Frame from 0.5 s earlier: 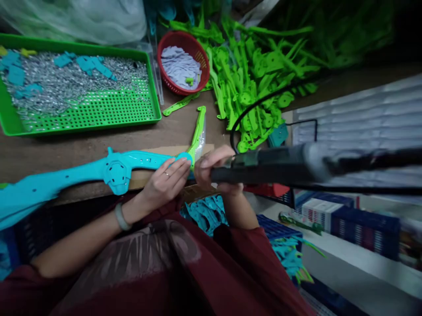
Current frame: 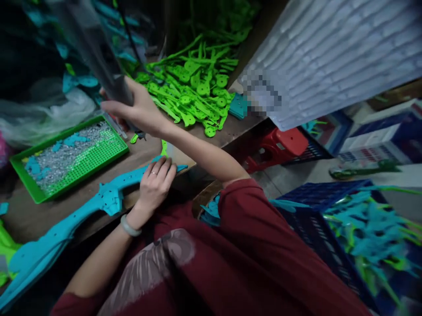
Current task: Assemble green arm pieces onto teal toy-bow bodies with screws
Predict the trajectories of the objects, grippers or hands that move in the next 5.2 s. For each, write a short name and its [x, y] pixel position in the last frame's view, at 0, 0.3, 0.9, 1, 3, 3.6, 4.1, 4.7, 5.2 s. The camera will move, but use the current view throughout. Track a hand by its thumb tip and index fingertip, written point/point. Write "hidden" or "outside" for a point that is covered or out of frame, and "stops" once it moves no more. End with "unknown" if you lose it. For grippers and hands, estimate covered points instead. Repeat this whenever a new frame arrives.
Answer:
teal toy bow with green arms: [111, 198] [110, 201] [103, 212] stops
gray electric screwdriver: [92, 46] [103, 50] [126, 60] [130, 61] hidden [37, 135] [65, 158] [58, 178] outside
left hand: [173, 174]/[179, 164] [174, 174]/[179, 166] [183, 185]/[184, 187] [195, 197]/[191, 198] [82, 190]/[81, 176] [66, 174]/[63, 154] [73, 182]/[78, 169] [63, 204]/[72, 190] [65, 274]/[69, 245]

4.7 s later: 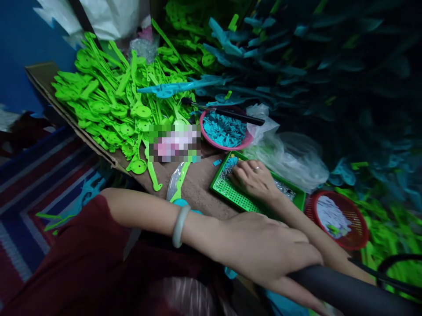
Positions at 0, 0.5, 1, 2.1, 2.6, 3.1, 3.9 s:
teal toy bow with green arms: [231, 270] [231, 270] [233, 255] [241, 262] [243, 264] [245, 267] [223, 252]
gray electric screwdriver: [356, 294] [386, 270] [400, 204] [356, 241] [284, 313] [320, 187] hidden
left hand: outside/[302, 271] [226, 312]/[230, 273] [175, 219]/[175, 220] [176, 232]/[169, 234] unknown
right hand: [231, 177]/[232, 176] [323, 273]/[376, 219] [285, 191]/[306, 178] [277, 211]/[273, 198] [213, 270]/[220, 253] [266, 175]/[276, 167] unknown

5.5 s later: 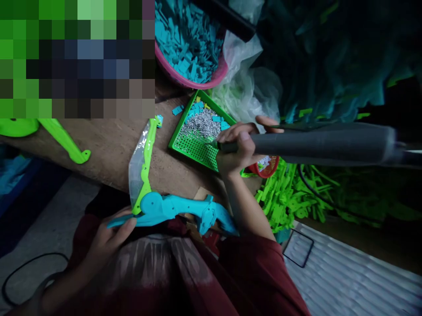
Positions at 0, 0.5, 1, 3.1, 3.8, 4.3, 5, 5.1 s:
teal toy bow with green arms: [207, 214] [167, 207] [205, 217] [192, 223] [199, 228] [195, 209] [192, 206] [199, 207]
gray electric screwdriver: [313, 145] [258, 265] hidden hidden [343, 176] stops
left hand: [136, 217]/[141, 215] [138, 217]/[142, 224] [139, 216]/[145, 219] [132, 222]/[145, 216] [134, 232]/[140, 209] [145, 232]/[136, 224] [246, 252]/[235, 244] [250, 257]/[236, 246]
right hand: [250, 135]/[252, 128] [151, 254]/[153, 240] unknown

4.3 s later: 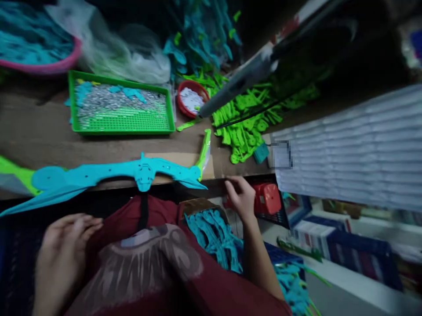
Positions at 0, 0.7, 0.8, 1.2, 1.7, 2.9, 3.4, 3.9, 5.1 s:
teal toy bow with green arms: [144, 173] [139, 172] [144, 168] [145, 159] [142, 173] [168, 184] [168, 180] [168, 176] [164, 174]
small black-handled hammer: outside outside outside outside outside [49, 155] [80, 153] [135, 162] [150, 184]
left hand: [91, 209]/[87, 210] [200, 177]/[198, 179] [204, 178]/[199, 181] [204, 175]/[199, 178] [172, 211]/[172, 185] [168, 183]/[170, 184] unknown
right hand: [227, 182]/[227, 176] [215, 171]/[208, 166] [217, 175]/[211, 170] [217, 181]/[211, 169] [189, 174]/[166, 161] [64, 159]/[28, 150] [100, 163]/[53, 154] [141, 171]/[99, 165] [162, 189]/[132, 182]

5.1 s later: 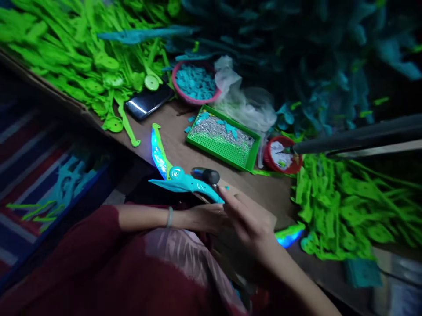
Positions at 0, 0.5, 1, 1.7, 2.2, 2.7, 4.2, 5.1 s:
teal toy bow with green arms: [219, 198] hidden hidden [228, 197] [227, 199] [226, 198] [251, 180] [259, 169]
small black-handled hammer: [228, 200] [236, 206] [268, 226] [299, 275] [292, 301] [334, 295] [281, 190] [281, 190]
right hand: [232, 211]/[225, 189] [219, 210]/[207, 189] [262, 238]/[264, 215] [294, 284]/[311, 269] [277, 303]/[305, 295] [326, 281]/[342, 273] [321, 243]/[319, 230] [352, 226]/[339, 230]

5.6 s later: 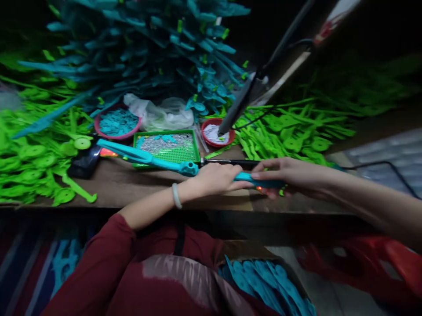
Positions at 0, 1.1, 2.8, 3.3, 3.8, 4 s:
teal toy bow with green arms: [188, 169] [181, 176] [185, 172] [189, 178] [194, 186] [192, 188]
gray electric screwdriver: [237, 105] [237, 105] [350, 250] [357, 244] outside [321, 128]
left hand: [251, 186]/[236, 174] [240, 207]/[225, 187] [239, 190]/[233, 180] [242, 194]/[235, 182] [244, 196]/[239, 187] [244, 199]/[240, 189]
right hand: [244, 175]/[253, 178] [208, 151]/[207, 135] [257, 205]/[269, 194] [250, 198]/[252, 196] [275, 155]/[269, 143] [278, 142]/[271, 136]

